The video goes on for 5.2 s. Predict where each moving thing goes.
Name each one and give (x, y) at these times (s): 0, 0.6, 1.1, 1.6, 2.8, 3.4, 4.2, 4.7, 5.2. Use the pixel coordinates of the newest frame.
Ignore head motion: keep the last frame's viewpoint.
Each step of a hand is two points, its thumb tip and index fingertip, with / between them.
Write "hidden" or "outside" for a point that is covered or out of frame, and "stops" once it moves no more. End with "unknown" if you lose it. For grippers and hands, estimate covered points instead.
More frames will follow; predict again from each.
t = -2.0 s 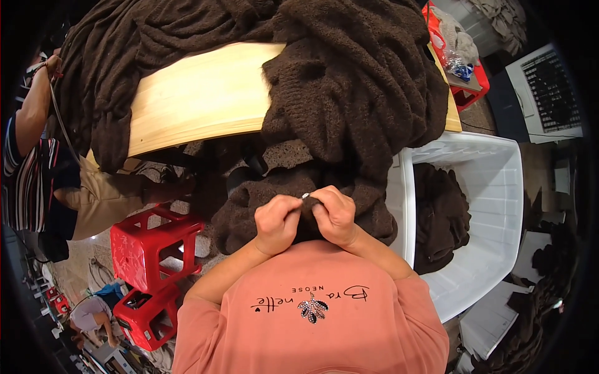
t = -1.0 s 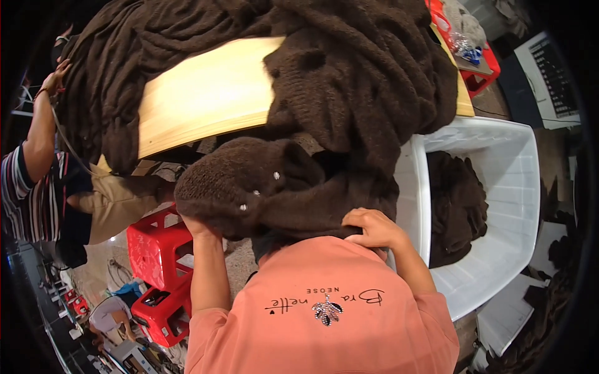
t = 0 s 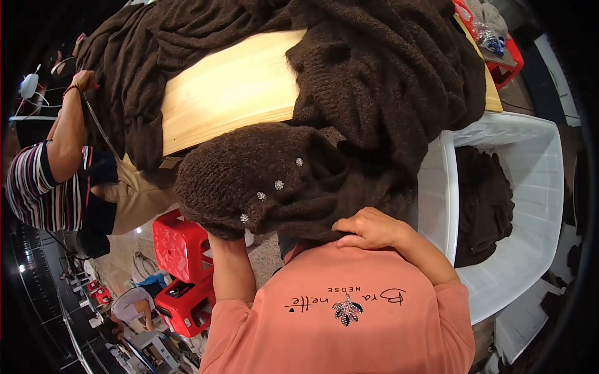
dark brown knit cardigan: (285, 185) (475, 199) (487, 208) stops
dark brown knit cardigan: (379, 79) (379, 79) (383, 61) (384, 54) (381, 100) (332, 160) (335, 270) (347, 210) (337, 207)
left hand: (199, 184)/(213, 160) (444, 312)/(481, 283) (318, 81)/(297, 77) (364, 141)/(364, 139) (363, 172)/(365, 134) (256, 292)/(298, 274) (88, 265)/(90, 257) (322, 236)/(330, 223) (279, 229)/(279, 210)
right hand: (342, 246)/(342, 231) (506, 227)/(514, 211) (438, 174)/(450, 158) (425, 128)/(455, 105) (381, 225)/(381, 212) (373, 192)/(372, 161) (465, 301)/(468, 290) (363, 230)/(356, 190) (362, 231)/(381, 218)

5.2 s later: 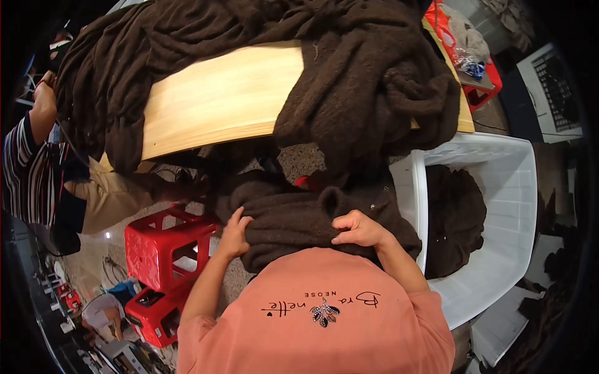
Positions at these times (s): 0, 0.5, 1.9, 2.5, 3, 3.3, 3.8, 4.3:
dark brown knit cardigan: (309, 220) (312, 221) (323, 219) (322, 219) (328, 217) (345, 206) (321, 225) (319, 217)
left hand: (251, 241)/(252, 222) (251, 250)/(243, 220) (305, 210)/(309, 207) (321, 224)/(322, 216) (319, 216)/(318, 211) (287, 187)/(291, 182) (313, 209)/(317, 212) (305, 209)/(311, 203)
right hand: (333, 243)/(351, 231) (323, 237)/(322, 232) (327, 221)/(329, 205) (327, 217)/(325, 206) (346, 216)/(341, 206) (428, 179)/(431, 169) (324, 223)/(322, 221) (318, 214)/(317, 209)

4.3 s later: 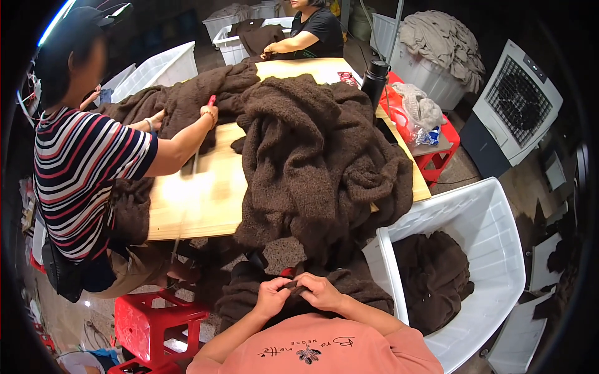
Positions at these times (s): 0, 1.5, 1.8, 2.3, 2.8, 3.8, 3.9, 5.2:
right hand: (301, 291)/(299, 288) (298, 289)/(298, 287) (304, 291)/(301, 287) (297, 300)/(291, 289) (298, 295)/(297, 292) (295, 291)/(295, 289) (295, 290)/(296, 289) (320, 293)/(313, 288)

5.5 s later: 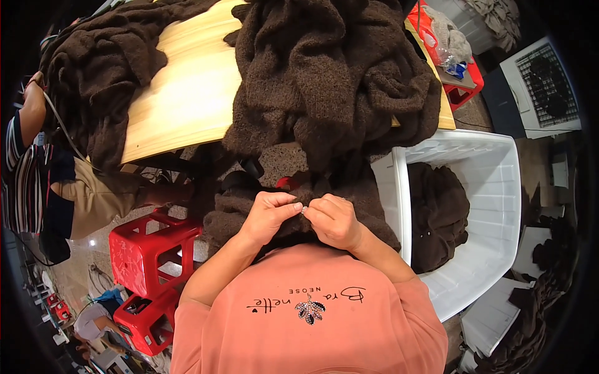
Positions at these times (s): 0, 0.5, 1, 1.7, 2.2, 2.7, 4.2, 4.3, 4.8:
left hand: (299, 207)/(305, 205) (293, 211)/(296, 203) (289, 208)/(293, 204) (281, 207)/(278, 204) (282, 214)/(280, 210) (284, 214)/(286, 212) (294, 213)/(297, 205) (293, 213)/(296, 206) (287, 209)/(291, 205)
right hand: (311, 215)/(310, 211) (310, 213)/(305, 208) (308, 211)/(306, 207) (331, 192)/(327, 185) (301, 210)/(301, 207) (301, 207)/(300, 200) (308, 212)/(302, 208) (309, 216)/(301, 211) (307, 214)/(307, 210)

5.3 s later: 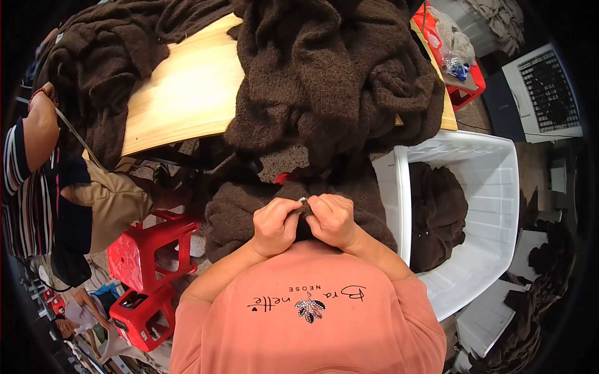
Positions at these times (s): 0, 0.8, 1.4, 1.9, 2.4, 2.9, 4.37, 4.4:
left hand: (294, 209)/(297, 206) (285, 205)/(283, 202) (292, 210)/(292, 207) (294, 208)/(295, 208) (263, 202)/(267, 199) (266, 196)/(270, 190) (290, 204)/(295, 199) (290, 204)/(295, 199)
right hand: (312, 209)/(314, 208) (320, 210)/(311, 193) (303, 208)/(302, 205) (301, 206)/(302, 203) (333, 210)/(327, 202) (332, 212)/(325, 202) (311, 210)/(306, 203) (311, 209)/(307, 202)

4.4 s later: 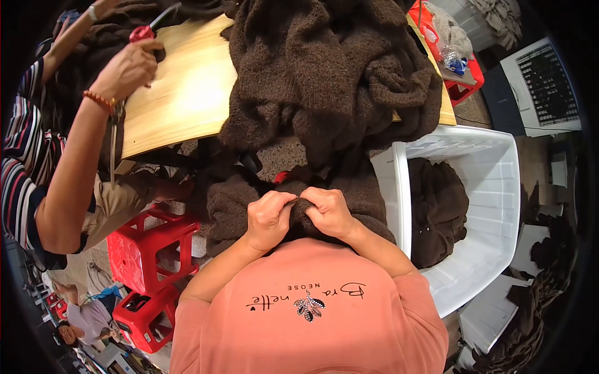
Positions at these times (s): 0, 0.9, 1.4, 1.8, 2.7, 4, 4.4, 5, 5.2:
dark brown knit cardigan: (298, 210) (298, 188) (340, 200) (436, 192) (443, 221) stops
dark brown knit cardigan: (303, 69) (303, 69) (303, 69) (303, 69) (293, 84) (235, 135) (253, 125) (313, 156) (306, 160)
left hand: (288, 203)/(293, 197) (279, 179)/(279, 160) (333, 275)/(347, 263) (384, 233)/(403, 201) (304, 206)/(305, 192) (163, 350)/(169, 338) (203, 170)/(231, 164) (333, 264)/(349, 254) (315, 233)/(312, 226)
right hand: (309, 208)/(304, 201) (302, 242)/(299, 232) (313, 211)/(304, 202) (461, 214)/(458, 207) (327, 209)/(317, 196) (284, 158)/(272, 146) (287, 223)/(280, 218) (344, 232)/(334, 220) (322, 248)/(312, 231)

